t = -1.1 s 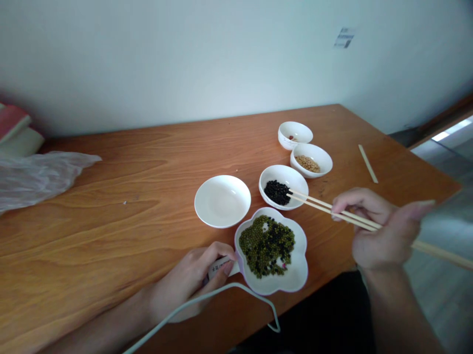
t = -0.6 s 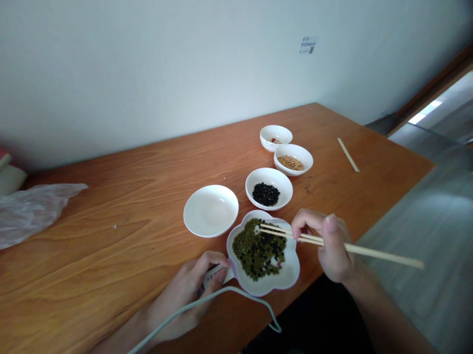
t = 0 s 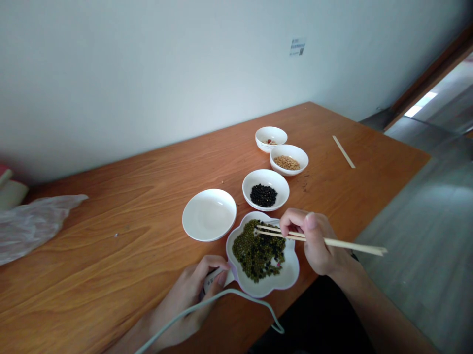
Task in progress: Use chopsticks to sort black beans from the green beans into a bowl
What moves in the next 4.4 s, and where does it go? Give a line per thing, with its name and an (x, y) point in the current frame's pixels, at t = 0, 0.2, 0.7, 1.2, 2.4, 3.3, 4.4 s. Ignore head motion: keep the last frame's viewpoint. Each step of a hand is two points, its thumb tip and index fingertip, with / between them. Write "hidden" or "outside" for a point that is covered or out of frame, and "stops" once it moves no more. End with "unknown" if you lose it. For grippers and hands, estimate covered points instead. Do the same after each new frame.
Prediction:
right hand: (305, 216)/(289, 240) (306, 216)/(288, 240) (306, 211)/(288, 239) (319, 216)/(291, 243) (309, 217)/(289, 243) (302, 217)/(291, 243) (306, 214)/(287, 241)

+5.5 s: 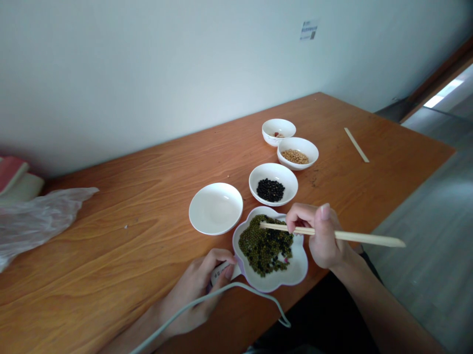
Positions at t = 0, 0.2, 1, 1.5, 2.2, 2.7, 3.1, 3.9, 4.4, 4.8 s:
pair of wooden chopsticks: (315, 232) (318, 234) (316, 234) (319, 237) (338, 210) (337, 208) (309, 217) (315, 235) (313, 231) (311, 230)
right hand: (321, 209)/(295, 238) (325, 212)/(297, 239) (313, 210)/(297, 238) (287, 235)/(286, 235) (307, 208)/(292, 215) (311, 204)/(299, 220) (283, 218)/(290, 233) (279, 221)/(290, 238) (279, 214)/(286, 237) (276, 212)/(283, 235)

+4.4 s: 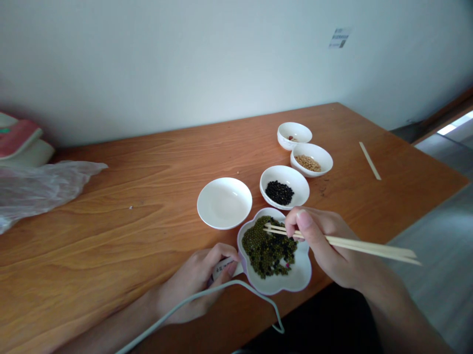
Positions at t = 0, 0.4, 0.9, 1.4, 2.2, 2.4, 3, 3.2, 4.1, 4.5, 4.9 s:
pair of wooden chopsticks: (328, 240) (326, 239) (338, 237) (330, 239) (335, 240) (343, 238) (354, 240) (350, 248) (338, 239) stops
right hand: (294, 217)/(296, 242) (291, 216)/(294, 239) (308, 212)/(301, 236) (300, 214)/(295, 239) (308, 214)/(299, 239) (347, 211)/(315, 240) (368, 218)/(327, 238) (324, 222)/(310, 241) (313, 215)/(304, 238) stops

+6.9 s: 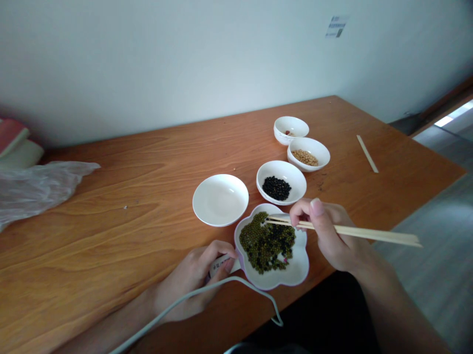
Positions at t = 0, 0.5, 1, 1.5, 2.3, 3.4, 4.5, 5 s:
pair of wooden chopsticks: (333, 229) (342, 229) (367, 224) (327, 239) (342, 235) (329, 239) stops
right hand: (309, 206)/(299, 229) (347, 205)/(315, 230) (396, 203)/(332, 219) (314, 217)/(299, 239) (363, 214)/(314, 236) (324, 216)/(308, 242) (327, 215)/(306, 241) (321, 219)/(303, 242)

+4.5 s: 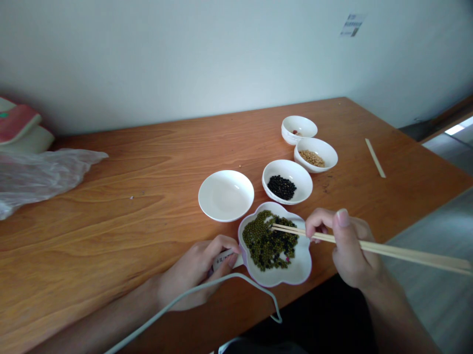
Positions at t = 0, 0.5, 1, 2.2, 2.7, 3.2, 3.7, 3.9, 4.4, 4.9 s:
pair of wooden chopsticks: (336, 240) (333, 240) (356, 241) (337, 253) (337, 251) (377, 215) (357, 243) (347, 242) (340, 238) (343, 240)
right hand: (336, 216)/(311, 241) (329, 219)/(309, 242) (381, 218)/(328, 240) (348, 232)/(309, 253) (343, 227)/(309, 251) outside/(370, 220) (369, 220)/(329, 240) (343, 217)/(318, 239) (329, 214)/(315, 238) (334, 216)/(316, 241)

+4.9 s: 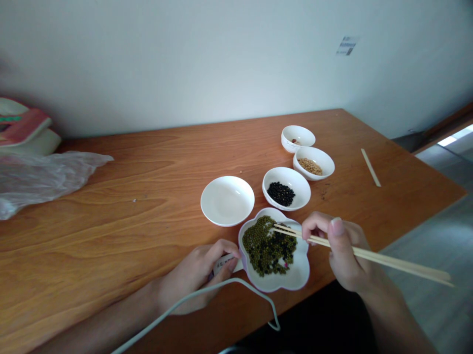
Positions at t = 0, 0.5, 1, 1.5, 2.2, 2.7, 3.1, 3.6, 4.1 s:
pair of wooden chopsticks: (338, 246) (333, 245) (332, 242) (332, 243) (340, 244) (374, 221) (363, 244) (334, 241) (333, 240)
right hand: (330, 223)/(313, 247) (323, 221)/(308, 244) (322, 218)/(305, 242) (323, 220)/(305, 243) (346, 220)/(314, 244) (444, 200)/(343, 217) (384, 219)/(331, 240) (326, 219)/(308, 240) (326, 217)/(308, 240)

